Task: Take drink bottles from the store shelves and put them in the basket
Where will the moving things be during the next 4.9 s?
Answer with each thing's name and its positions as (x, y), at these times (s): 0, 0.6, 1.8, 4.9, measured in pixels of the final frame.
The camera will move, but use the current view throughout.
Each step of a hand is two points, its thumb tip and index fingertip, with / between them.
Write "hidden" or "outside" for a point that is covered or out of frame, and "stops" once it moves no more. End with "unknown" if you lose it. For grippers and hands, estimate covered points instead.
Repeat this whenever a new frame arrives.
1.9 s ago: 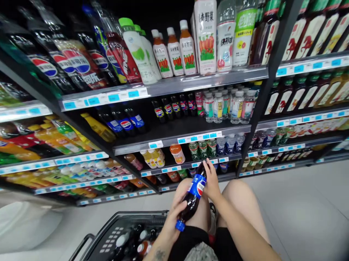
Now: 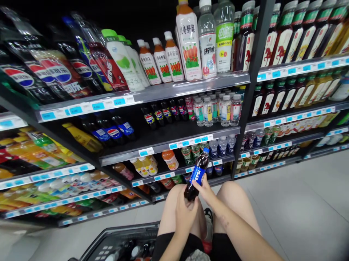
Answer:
Pepsi bottle with blue label and cap: (196, 178) (190, 180) (184, 183) (89, 144)
left hand: (198, 198)/(188, 185) (188, 202)/(186, 190) (195, 195)/(186, 185) (97, 145)/(68, 133)
right hand: (194, 181)/(198, 173) (185, 197)/(185, 185) (190, 201)/(190, 183) (176, 186)/(175, 191)

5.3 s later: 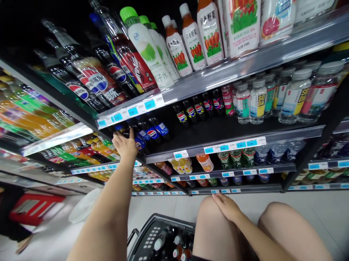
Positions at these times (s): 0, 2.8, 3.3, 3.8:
left hand: (140, 144)/(131, 129) (132, 118)/(125, 115) (132, 120)/(125, 115) (135, 134)/(116, 127)

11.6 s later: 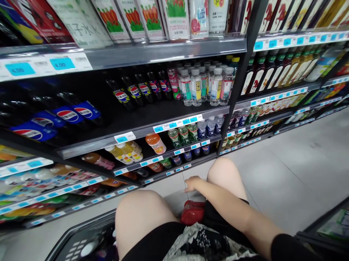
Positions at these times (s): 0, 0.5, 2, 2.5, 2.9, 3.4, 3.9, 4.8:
Pepsi bottle with blue label and cap: hidden hidden (161, 173) (165, 168) (170, 167) (172, 167) (170, 167) (55, 157)
right hand: (185, 193)/(186, 185) (169, 200)/(170, 169) (169, 182)/(175, 171) (178, 166)/(174, 170) (182, 165)/(179, 170) (183, 165)/(180, 170) (182, 166)/(179, 170) (170, 189)/(169, 184)

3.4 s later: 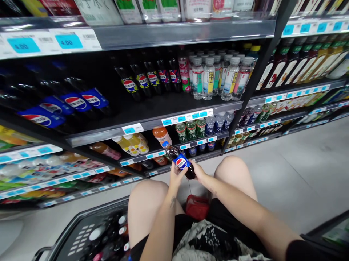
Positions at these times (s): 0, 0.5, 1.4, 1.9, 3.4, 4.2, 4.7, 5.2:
Pepsi bottle with blue label and cap: (180, 162) (178, 161) (64, 144) (45, 101) (61, 113) stops
left hand: (188, 167)/(179, 158) (184, 166)/(178, 160) (100, 140)/(87, 143) (77, 109)/(52, 110) (95, 121)/(65, 126) (97, 124)/(65, 126) (111, 138)/(86, 137) (155, 177)/(151, 173)
right hand: (190, 160)/(186, 165) (189, 161)/(186, 165) (176, 183)/(175, 177) (176, 189)/(180, 185) (175, 181)/(177, 179) (177, 178)/(179, 175) (182, 176)/(185, 173) unknown

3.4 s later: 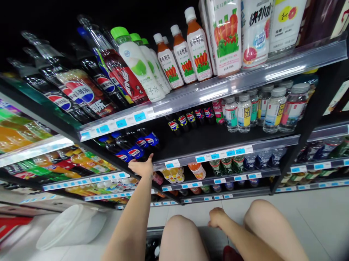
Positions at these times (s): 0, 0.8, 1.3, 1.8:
left hand: (151, 154)/(135, 160) (152, 157)/(136, 160) (158, 172)/(145, 169) (189, 218)/(186, 210)
right hand: (210, 227)/(213, 225) (213, 224)/(215, 220) (219, 224)/(222, 218) unknown

